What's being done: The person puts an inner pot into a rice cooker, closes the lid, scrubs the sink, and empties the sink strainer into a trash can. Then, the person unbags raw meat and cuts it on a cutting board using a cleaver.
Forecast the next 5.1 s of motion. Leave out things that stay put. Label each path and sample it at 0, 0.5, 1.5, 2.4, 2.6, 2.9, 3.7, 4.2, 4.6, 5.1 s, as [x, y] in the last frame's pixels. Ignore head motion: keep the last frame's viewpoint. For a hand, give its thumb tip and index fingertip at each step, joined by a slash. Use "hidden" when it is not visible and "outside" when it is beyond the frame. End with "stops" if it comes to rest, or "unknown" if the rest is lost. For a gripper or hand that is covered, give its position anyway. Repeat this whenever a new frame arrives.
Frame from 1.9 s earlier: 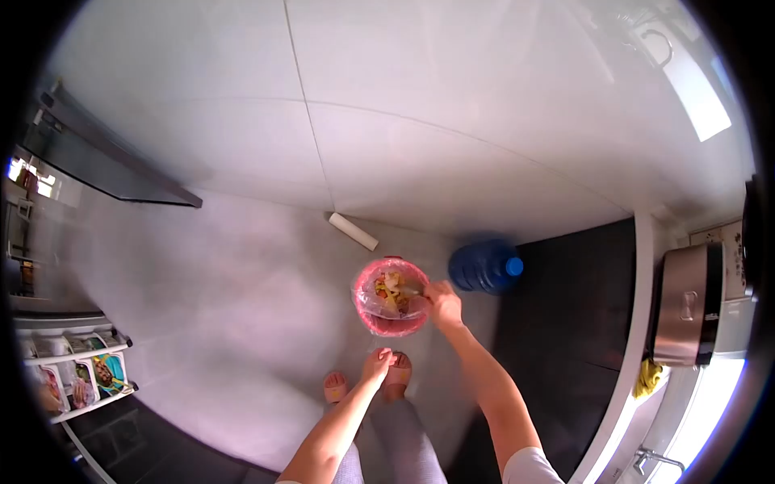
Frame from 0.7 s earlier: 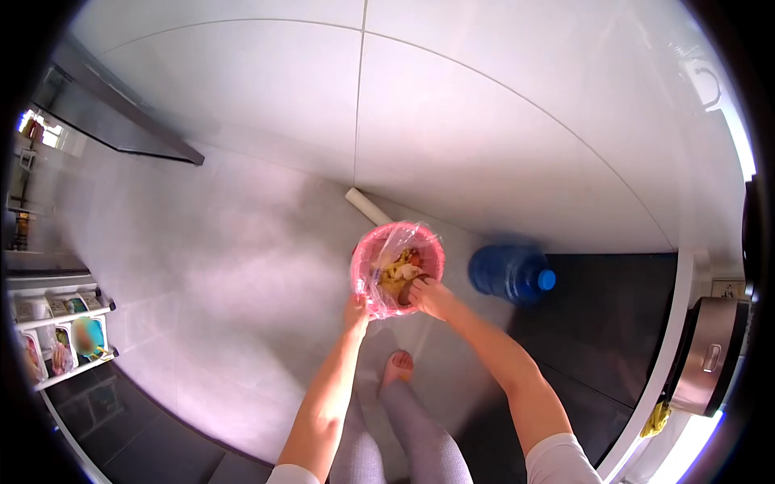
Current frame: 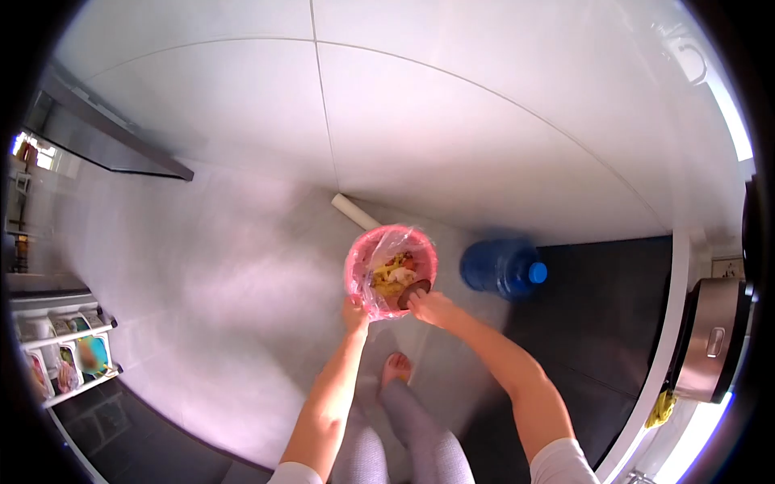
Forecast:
round metal sink strainer: [414, 293] [481, 297] [554, 481] [574, 470] stops
left hand: [357, 293]/[358, 297] [393, 346]/[390, 340] unknown
right hand: [418, 310]/[418, 306] [491, 322]/[499, 330] outside unknown

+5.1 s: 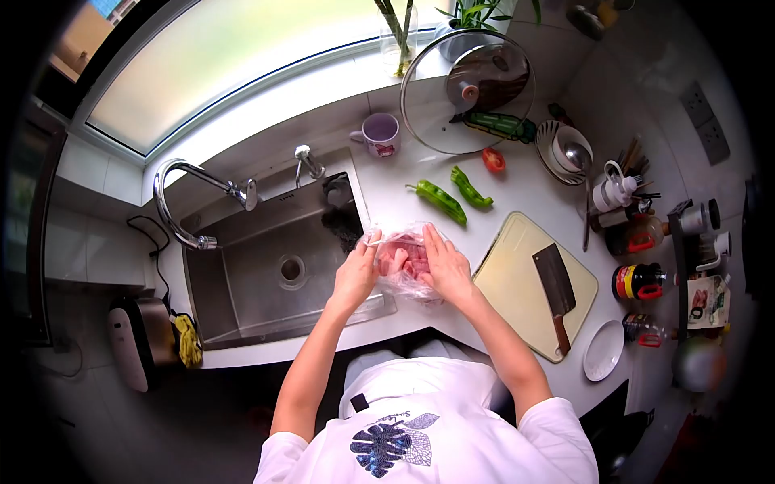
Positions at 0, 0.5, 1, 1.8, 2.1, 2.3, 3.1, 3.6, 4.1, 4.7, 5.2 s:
fatty piece of raw pork: hidden hidden [382, 287] [358, 282] [328, 277] [318, 279] [354, 280] stops
small red scrap of raw pork: hidden hidden hidden [331, 312] [287, 307] [295, 293] [318, 284] stops
left hand: [374, 264]/[376, 235] [408, 276]/[390, 245] [367, 289]/[366, 261] [316, 303]/[338, 262] [273, 290]/[292, 269] [274, 274]/[289, 264] [298, 272]/[306, 271] [391, 285]/[391, 277] [378, 255]/[383, 235] [410, 315]/[413, 307] [408, 302]/[411, 296]
right hand: [425, 274]/[428, 231] [425, 303]/[430, 260] [415, 268]/[408, 244] [353, 294]/[345, 279] [315, 268]/[311, 266] [312, 264]/[303, 268] [341, 302]/[340, 304] [424, 298]/[432, 276] [430, 303]/[439, 264] [426, 294]/[436, 288] [448, 274]/[447, 274]

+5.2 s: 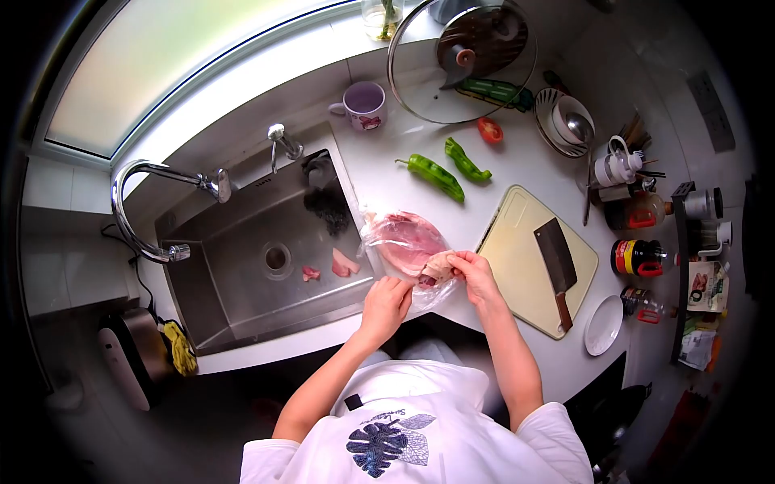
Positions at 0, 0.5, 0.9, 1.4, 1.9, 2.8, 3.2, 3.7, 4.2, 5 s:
cleaver with wooden handle: [556, 261] [556, 261] [556, 261] [556, 256] [529, 269] [434, 278] [433, 290] [432, 301] [412, 289] [436, 295]
left hand: [408, 293]/[411, 285] [436, 287]/[427, 268] [421, 283]/[416, 280] [413, 280]/[412, 281] [415, 288]/[414, 289] [419, 291]/[422, 296] [421, 289]/[426, 299] [415, 298]/[418, 308] [410, 303]/[415, 315] [403, 321]/[411, 326]
right hand: [448, 257]/[447, 257] [444, 271]/[441, 269] [481, 281]/[483, 263] [557, 305]/[568, 280] [528, 315]/[529, 316] [471, 314]/[472, 310] [468, 314]/[471, 311] [465, 320]/[473, 320] [449, 315]/[458, 313] [466, 326]/[472, 325]

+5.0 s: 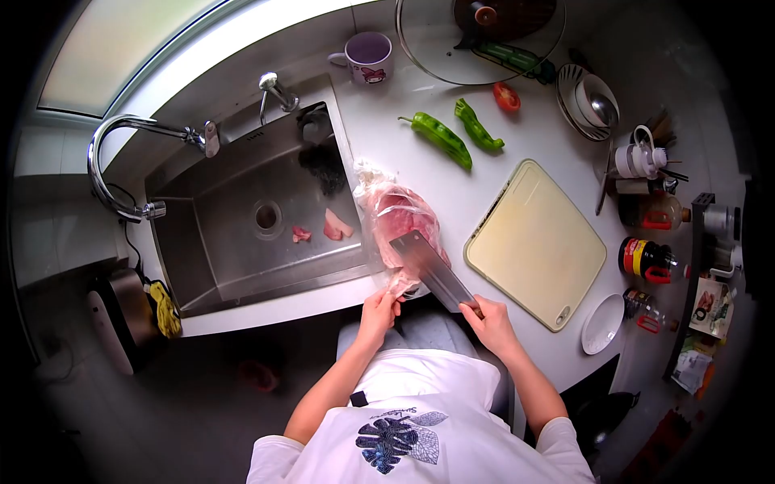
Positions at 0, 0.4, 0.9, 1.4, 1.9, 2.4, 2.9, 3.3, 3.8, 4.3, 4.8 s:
cleaver with wooden handle: [431, 270] [423, 289] [429, 286] [441, 302] [428, 289] [442, 292] [429, 296] [413, 284] [427, 293] [400, 272] [425, 290]
left hand: [393, 294]/[401, 301] [392, 285]/[399, 284] [399, 276]/[410, 289] [397, 287]/[402, 295] [398, 280]/[403, 285] [402, 284]/[399, 284] [401, 286]/[402, 294] [396, 289]/[398, 295] [398, 291]/[403, 296] [397, 291]/[404, 295] [391, 291]/[400, 296]
right hand: [461, 308]/[467, 307] [455, 318]/[464, 320] [461, 313]/[471, 316] [469, 326]/[479, 326] [463, 318]/[473, 320] [469, 319]/[477, 319] [469, 324]/[478, 323] [454, 308]/[464, 308] [464, 318]/[474, 318] [440, 304]/[448, 304] [463, 318]/[469, 317]

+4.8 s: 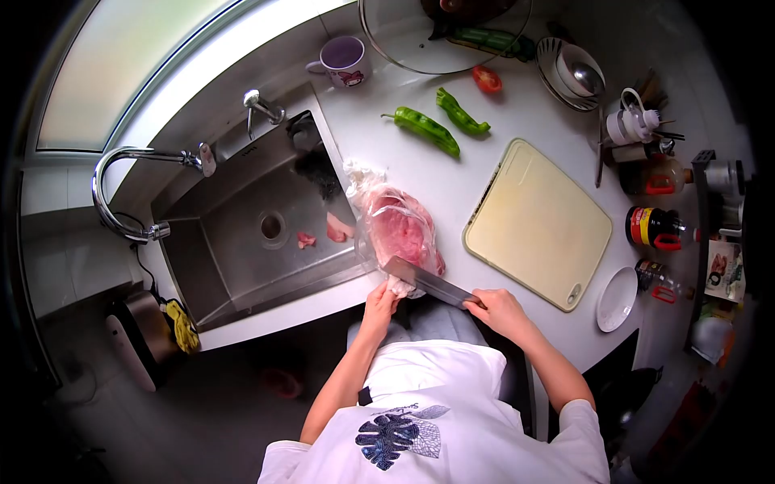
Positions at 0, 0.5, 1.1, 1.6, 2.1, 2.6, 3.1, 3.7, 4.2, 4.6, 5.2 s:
clear plastic meat bag: [397, 227] [397, 227] [397, 227] [397, 227] [397, 227] [397, 227] [397, 227] [397, 227] [397, 227] [397, 227] [415, 216]
large slab of raw pork: [401, 230] [401, 233] [399, 234] [404, 237] [405, 241] [404, 242] [401, 242] [405, 236] [404, 241] [404, 241] [411, 211]
cleaver with wooden handle: [426, 281] [439, 276] [446, 267] [427, 293] [408, 284] [407, 286] [406, 288] [437, 281] [419, 301] [411, 290] [481, 246]
left hand: [394, 286]/[404, 289] [391, 293]/[397, 297] [396, 281]/[387, 273] [402, 286]/[405, 288] [400, 289]/[405, 299] [395, 285]/[403, 298] [406, 293]/[410, 306] [396, 297]/[406, 295] [399, 294]/[408, 301] [402, 298]/[409, 307] [410, 238]/[422, 222]
right hand: [466, 305]/[473, 304] [474, 306]/[484, 307] [478, 307]/[486, 308] [459, 317]/[469, 319] [445, 309]/[456, 307] unknown

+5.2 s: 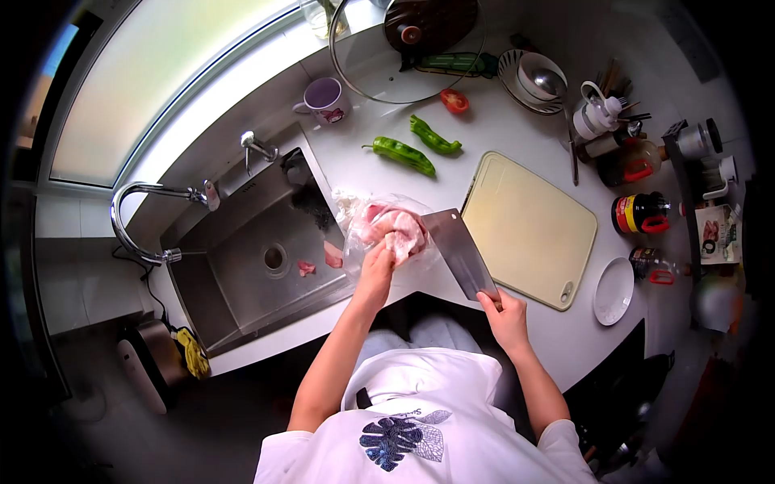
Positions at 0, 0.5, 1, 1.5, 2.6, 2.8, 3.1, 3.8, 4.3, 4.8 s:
clear plastic meat bag: [387, 227] [406, 226] [407, 235] [406, 234] [406, 234] [406, 226] [430, 226] [436, 217] [430, 224] [429, 223]
large slab of raw pork: [391, 227] [404, 227] [406, 237] [402, 236] [402, 233] [404, 227] [428, 222] [446, 213] [438, 219] [436, 217]
cleaver with wooden handle: [459, 253] [430, 268] [412, 291] [420, 290] [419, 282] [464, 281] [511, 295] [507, 264] [507, 242] [499, 231]
left hand: [393, 251]/[403, 237] [395, 288]/[406, 278] [385, 310]/[382, 306] [387, 316]/[385, 310] [387, 293]/[389, 294] [432, 271]/[429, 268] [501, 225]/[493, 231] [480, 228]/[487, 221] [478, 243]/[485, 227] [480, 241]/[486, 225]
right hand: [481, 294]/[486, 297] [465, 303]/[472, 306] [449, 322]/[458, 323] [453, 320]/[465, 325] [448, 317]/[460, 324] [472, 327]/[476, 331] [509, 337]/[508, 346] [516, 299]/[517, 311] [533, 282]/[538, 287] [520, 269]/[527, 276]

